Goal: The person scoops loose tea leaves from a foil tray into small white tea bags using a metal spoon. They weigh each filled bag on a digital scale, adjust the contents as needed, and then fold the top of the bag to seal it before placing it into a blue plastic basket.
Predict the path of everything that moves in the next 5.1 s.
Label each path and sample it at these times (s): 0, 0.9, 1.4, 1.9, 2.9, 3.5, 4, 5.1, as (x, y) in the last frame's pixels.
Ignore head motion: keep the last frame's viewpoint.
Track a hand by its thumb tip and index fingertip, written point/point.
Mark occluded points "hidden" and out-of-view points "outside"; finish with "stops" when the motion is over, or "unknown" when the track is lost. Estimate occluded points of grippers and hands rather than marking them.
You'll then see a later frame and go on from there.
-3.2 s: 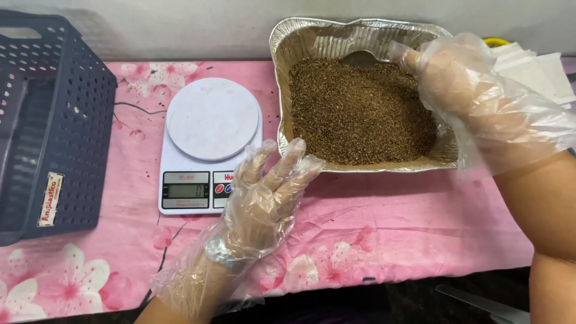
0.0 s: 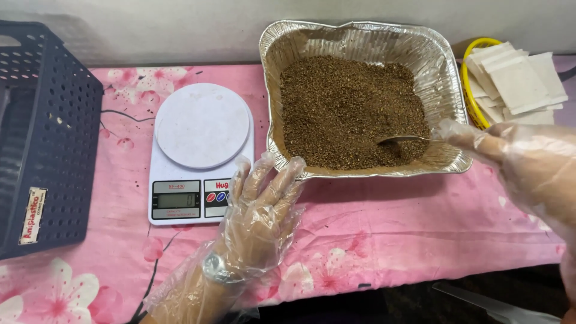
metal spoon: (412, 139) (392, 103) (429, 132) stops
white tea bag: (520, 81) (520, 81) (520, 81) (515, 85) (409, 115) (373, 114) (337, 117) (310, 126)
white tea bag: hidden hidden hidden hidden (442, 90) (484, 99) (532, 73) (560, 101)
left hand: (304, 204)/(304, 173) (302, 204)/(308, 177) (298, 199)/(315, 184) (311, 220)/(304, 188) (392, 123)/(376, 107) (352, 129)/(320, 145) (319, 128)/(292, 140) (287, 113)/(288, 113)
right hand: (454, 130)/(477, 135) (438, 91)/(442, 82) (503, 71)/(513, 67) (508, 94)/(544, 89) (448, 92)/(458, 92) (484, 101)/(505, 108) outside/(569, 64) (343, 144)/(359, 142)

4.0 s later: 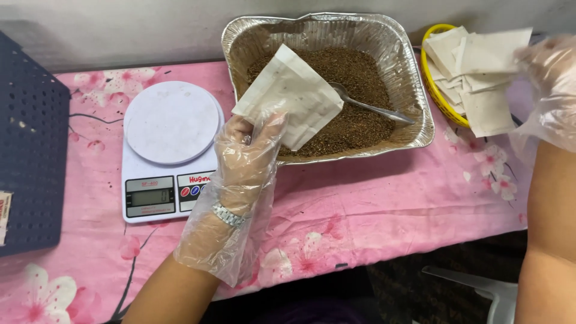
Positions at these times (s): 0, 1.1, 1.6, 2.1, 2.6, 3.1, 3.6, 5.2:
white tea bag: (290, 97) (252, 102) (300, 76) (317, 149) (287, 132) (289, 142) (284, 134) (274, 103)
left hand: (282, 113)/(256, 126) (248, 100)/(251, 101) (339, 114)/(281, 38) (314, 155)/(330, 142) (284, 129)/(275, 114) (272, 117)/(279, 105) (264, 116)/(268, 105) (276, 101)/(266, 86)
right hand: (536, 37)/(526, 40) (295, 122)/(310, 118) (314, 106)/(338, 129) (355, 125)/(342, 83) (321, 137)/(342, 140) (345, 124)/(340, 113) (343, 131)/(337, 116) (391, 110)/(401, 106)

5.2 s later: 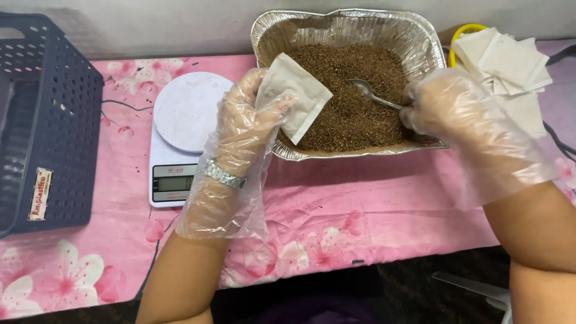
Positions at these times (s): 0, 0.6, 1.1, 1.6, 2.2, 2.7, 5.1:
metal spoon: (380, 100) (373, 86) (389, 71) (382, 76) (382, 77) (375, 82) (371, 82)
white tea bag: (295, 96) (306, 98) (309, 102) stops
left hand: (294, 96)/(285, 82) (304, 102)/(293, 88) (308, 102)/(300, 94) (307, 103)/(304, 94) (306, 103)/(303, 92) (310, 101)/(305, 92) (314, 113)/(315, 70)
right hand: (407, 111)/(416, 107) (430, 104)/(415, 93) (439, 80)/(415, 75) (449, 84)/(411, 77) (450, 95)/(430, 94) (420, 88)/(400, 81) (400, 56)/(432, 112)

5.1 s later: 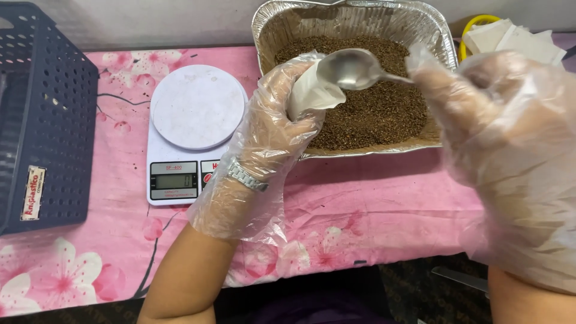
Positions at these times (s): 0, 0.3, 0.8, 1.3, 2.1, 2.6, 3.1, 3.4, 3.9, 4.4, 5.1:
metal spoon: (381, 76) (412, 62) (391, 87) (408, 77) (373, 62) (356, 42) (395, 73) (381, 89) (412, 73) (393, 74) (398, 64)
white tea bag: (315, 92) (320, 84) (316, 83) (326, 87) (336, 77) (312, 65) (298, 67) (290, 63) (328, 90) (338, 90) (327, 83)
left hand: (319, 107)/(321, 61) (327, 96)/(325, 57) (316, 101)/(319, 55) (321, 108)/(328, 58) (340, 100)/(332, 49) (336, 83)/(294, 22) (316, 82)/(271, 26) (315, 83)/(269, 27) (330, 119)/(323, 51) (337, 121)/(335, 54) (342, 108)/(322, 40)
right hand: (411, 47)/(444, 108) (443, 53)/(461, 75) (428, 86)/(407, 85) (455, 82)/(438, 75) (396, 28)/(406, 49) (408, 37)/(436, 60) (423, 65)/(431, 63) (426, 101)/(394, 86) (451, 85)/(438, 73) (479, 65)/(462, 54) (443, 68)/(432, 57)

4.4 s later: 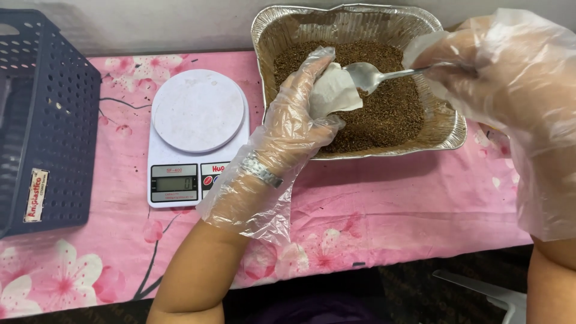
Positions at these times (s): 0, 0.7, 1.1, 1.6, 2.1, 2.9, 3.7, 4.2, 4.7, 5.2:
metal spoon: (389, 76) (393, 66) (364, 106) (363, 112) (362, 119) stops
white tea bag: (335, 92) (323, 85) (287, 65) (283, 75) (287, 81) (256, 116) (147, 125) (178, 105) (184, 107) (184, 107)
left hand: (334, 122)/(331, 57) (338, 109)/(318, 43) (321, 85)/(251, 23) (329, 94)/(239, 30) (271, 99)/(259, 75) (269, 151)/(249, 116) (118, 164)/(89, 142) (94, 218)/(33, 212) (107, 223)/(55, 210) (112, 221)/(68, 206)
right hand: (473, 66)/(456, 56) (437, 69)/(427, 59) (399, 82)/(384, 73) (301, 84)/(308, 66) (322, 63)/(331, 51) (276, 98)/(276, 88) (181, 121)/(172, 110) (208, 100)/(200, 89) (229, 61)/(205, 56) (239, 84)/(237, 78)

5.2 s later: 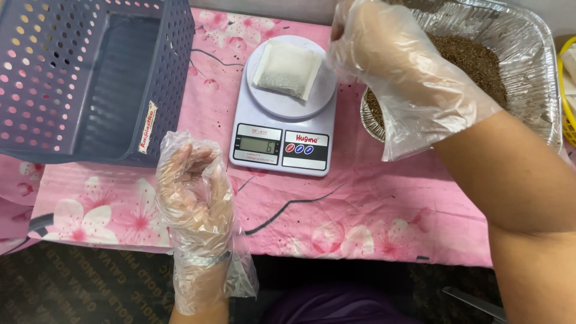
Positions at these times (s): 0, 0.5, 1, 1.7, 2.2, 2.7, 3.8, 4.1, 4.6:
white tea bag: (287, 69) (285, 70) (284, 69) (337, 36) (485, 71) (525, 27) (484, 64) (481, 72) (483, 57)
left hand: (215, 167)/(185, 143) (216, 166)/(194, 141) (221, 164)/(198, 141) (288, 144)/(229, 89) (460, 82)/(448, 39) (541, 37)/(494, 0) (396, 48)/(365, 4) (400, 54)/(371, 9) (445, 38)/(446, 18)
right hand: (339, 58)/(336, 52) (328, 61)/(337, 75) (332, 67)/(338, 71) (379, 29)/(367, 32) (527, 18)/(520, 8) (500, 71)/(479, 64) (481, 65)/(484, 49) (474, 75)/(471, 60) (482, 60)/(480, 52)

